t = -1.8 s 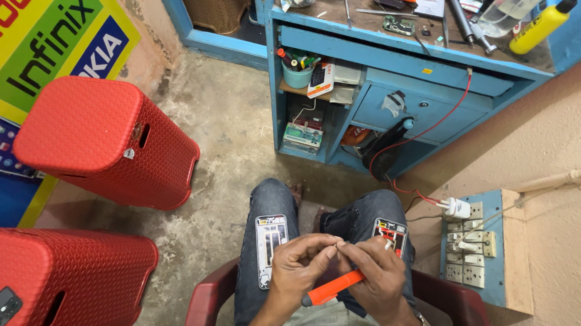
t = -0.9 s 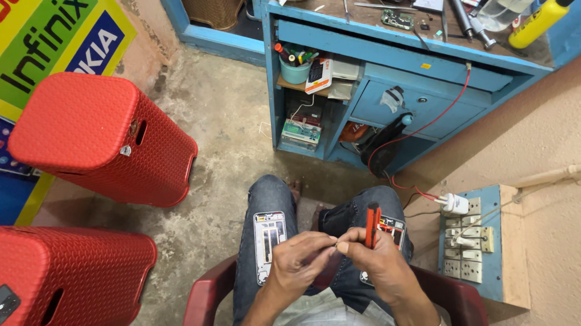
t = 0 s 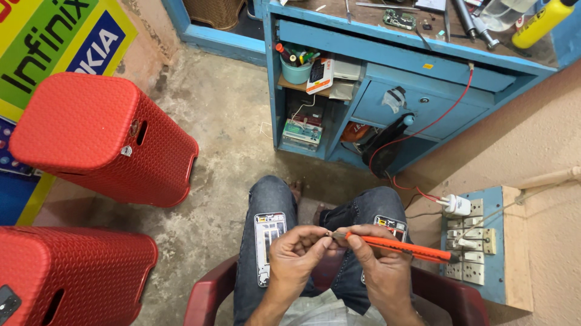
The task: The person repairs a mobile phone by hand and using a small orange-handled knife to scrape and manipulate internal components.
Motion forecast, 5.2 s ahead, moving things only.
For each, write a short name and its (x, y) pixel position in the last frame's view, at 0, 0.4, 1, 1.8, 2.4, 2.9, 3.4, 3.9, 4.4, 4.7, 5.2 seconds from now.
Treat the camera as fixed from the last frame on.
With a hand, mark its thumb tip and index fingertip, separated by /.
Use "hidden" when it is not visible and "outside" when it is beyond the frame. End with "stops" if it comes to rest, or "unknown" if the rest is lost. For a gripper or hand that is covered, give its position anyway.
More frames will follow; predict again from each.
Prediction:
orange-handled utility knife: (396, 245) (396, 244) (389, 225) (383, 234) (380, 216) (345, 215) (342, 216) (342, 217) (342, 221) (339, 216) (352, 207)
tiny phone component: (330, 235) (331, 235) (332, 238) (326, 232) (326, 234) (329, 240) (327, 241) (328, 243) (327, 243) (328, 244) (315, 241)
left hand: (325, 242)/(326, 231) (325, 242)/(328, 233) (327, 244)/(332, 234) (325, 240)/(325, 229) (325, 241)/(325, 230) (326, 246)/(328, 236) (323, 246)/(326, 237) (324, 248)/(326, 239) (323, 250)/(324, 240) (325, 250)/(326, 240) (310, 245)/(316, 240)
right hand: (354, 242)/(351, 232) (353, 242)/(350, 232) (358, 233)/(349, 226) (346, 234)/(342, 225) (354, 224)/(339, 226) (336, 236)/(331, 241) (335, 237)/(332, 241) (335, 240)/(333, 243) (335, 243)/(332, 244) (335, 242)/(335, 246) (349, 237)/(352, 245)

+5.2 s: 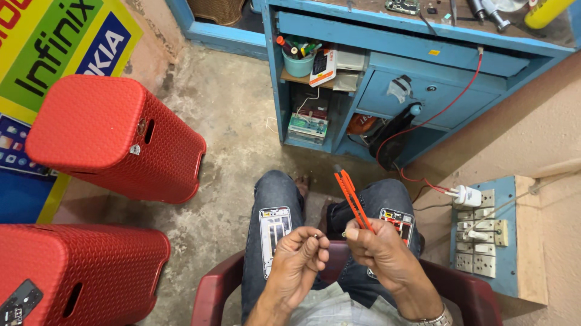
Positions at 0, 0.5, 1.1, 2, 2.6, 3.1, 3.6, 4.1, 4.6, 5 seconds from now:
orange-handled utility knife: (354, 201) (359, 203) (360, 201) (355, 202) (347, 211) (350, 212) stops
tiny phone component: (317, 235) (315, 237) (312, 240) (322, 242) (331, 241) stops
left hand: (312, 240)/(318, 234) (305, 240)/(313, 235) (305, 244)/(309, 234) (318, 246)/(323, 238) (325, 248)/(323, 245) (330, 250)/(323, 231) (332, 250)/(330, 241) (327, 250)/(327, 241) (326, 253)/(325, 245) (328, 253)/(327, 240)
right hand: (351, 231)/(354, 239) (354, 231)/(356, 239) (355, 232)/(357, 239) (351, 232)/(353, 239) (341, 237)/(341, 245) (342, 239)/(340, 244) (340, 240)/(339, 243) (341, 240)/(337, 246) (341, 242)/(338, 251) (340, 243)/(339, 251)

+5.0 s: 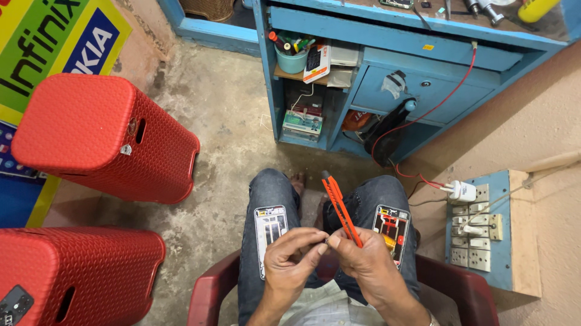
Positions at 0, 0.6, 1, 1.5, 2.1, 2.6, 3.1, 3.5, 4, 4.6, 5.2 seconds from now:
orange-handled utility knife: (343, 212) (339, 212) (338, 214) (337, 216) (338, 215) (336, 215) (335, 214) (333, 218) (330, 222) (330, 238) (328, 246)
tiny phone component: (327, 240) (327, 242) (327, 242) (322, 241) (324, 242) (324, 242) (324, 242) (323, 242) (319, 246) (321, 251) (315, 254)
left hand: (322, 249)/(322, 236) (323, 250)/(324, 240) (321, 250)/(323, 240) (317, 248)/(319, 238) (318, 249)/(320, 239) (317, 248)/(316, 238) (318, 250)/(317, 238) (316, 249)/(317, 237) (314, 253)/(317, 242) (315, 257)/(321, 249) (313, 255)/(312, 251)
right hand: (334, 239)/(334, 247) (333, 239)/(332, 247) (334, 239)/(329, 247) (332, 240)/(326, 248) (331, 241)/(328, 247) (329, 242)/(328, 248) (330, 241)/(329, 247) (329, 242)/(325, 246) (327, 250)/(324, 249) (323, 259)/(323, 252) (319, 265)/(320, 253)

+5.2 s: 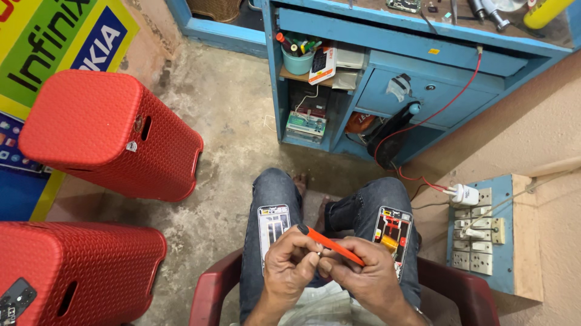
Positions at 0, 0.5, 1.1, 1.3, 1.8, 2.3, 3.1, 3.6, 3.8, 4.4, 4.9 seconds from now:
orange-handled utility knife: (333, 246) (352, 227) (364, 226) (369, 223) (368, 239) (358, 234) (359, 237) (364, 235) (364, 230) (361, 221) (366, 226)
tiny phone component: (320, 254) (323, 248) (325, 248) (330, 247) (329, 246) (328, 244) (321, 245) (326, 241) stops
left hand: (317, 255)/(317, 250) (319, 252)/(320, 247) (321, 251)/(319, 243) (325, 253)/(324, 245) (328, 252)/(322, 243) (326, 252)/(325, 239) (319, 246)/(320, 239) (321, 247)/(324, 236) (323, 248)/(325, 236) (325, 251)/(327, 241) (323, 252)/(327, 243)
right hand: (324, 265)/(324, 253) (350, 247)/(334, 243) (339, 251)/(327, 248) (340, 249)/(329, 246) (337, 249)/(330, 244) (333, 250)/(328, 249) (328, 254)/(327, 249) (333, 248)/(328, 246) (334, 246)/(329, 245) stops

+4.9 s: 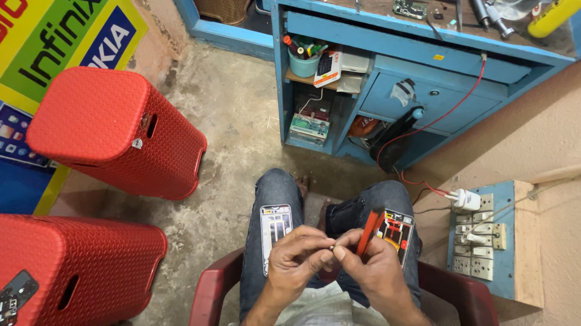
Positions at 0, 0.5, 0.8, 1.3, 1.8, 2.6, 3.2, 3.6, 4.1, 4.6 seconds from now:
orange-handled utility knife: (370, 230) (370, 246) (366, 251) (369, 270) (369, 255) (352, 257) (352, 293) (354, 286) (365, 267) (401, 199)
tiny phone component: (331, 247) (328, 244) (328, 245) (329, 251) (333, 240) (338, 242) (343, 243) (342, 235) (347, 222) (333, 224)
left hand: (327, 255)/(332, 246) (323, 250)/(329, 241) (322, 251)/(328, 242) (320, 254)/(327, 248) (328, 247)/(333, 240) (328, 240)/(335, 246) (333, 239)/(339, 248) (335, 232)/(339, 239) (338, 222)/(346, 225) (324, 225)/(331, 226)
right hand: (338, 251)/(335, 251) (335, 254)/(332, 249) (334, 254)/(335, 246) (335, 260)/(336, 253) (340, 247)/(344, 239) (339, 249)/(345, 242) (339, 254)/(351, 245) (339, 247)/(350, 236) (347, 228)/(356, 221) (363, 204)/(365, 188)

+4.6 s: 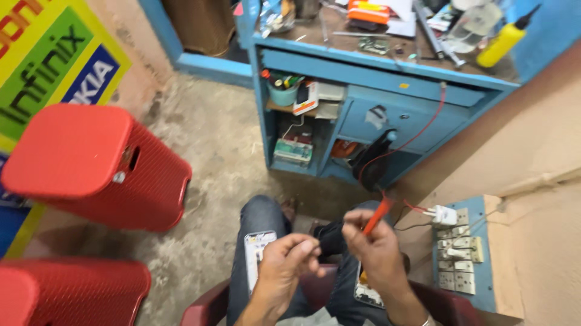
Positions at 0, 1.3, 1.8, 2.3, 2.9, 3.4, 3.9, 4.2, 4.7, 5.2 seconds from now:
orange-handled utility knife: (376, 218) (439, 36) stops
tiny phone component: (319, 243) (322, 226) (321, 235) (319, 240) (322, 237) (321, 240) stops
left hand: (309, 244)/(317, 245) (320, 233)/(318, 220) (317, 241)/(317, 229) (318, 244)/(316, 238) (319, 241)/(317, 230) (317, 247)/(316, 236) stops
right hand: (347, 222)/(347, 206) (330, 225)/(321, 227) (328, 231)/(322, 239) (326, 235)/(320, 247) (327, 236)/(323, 241) stops

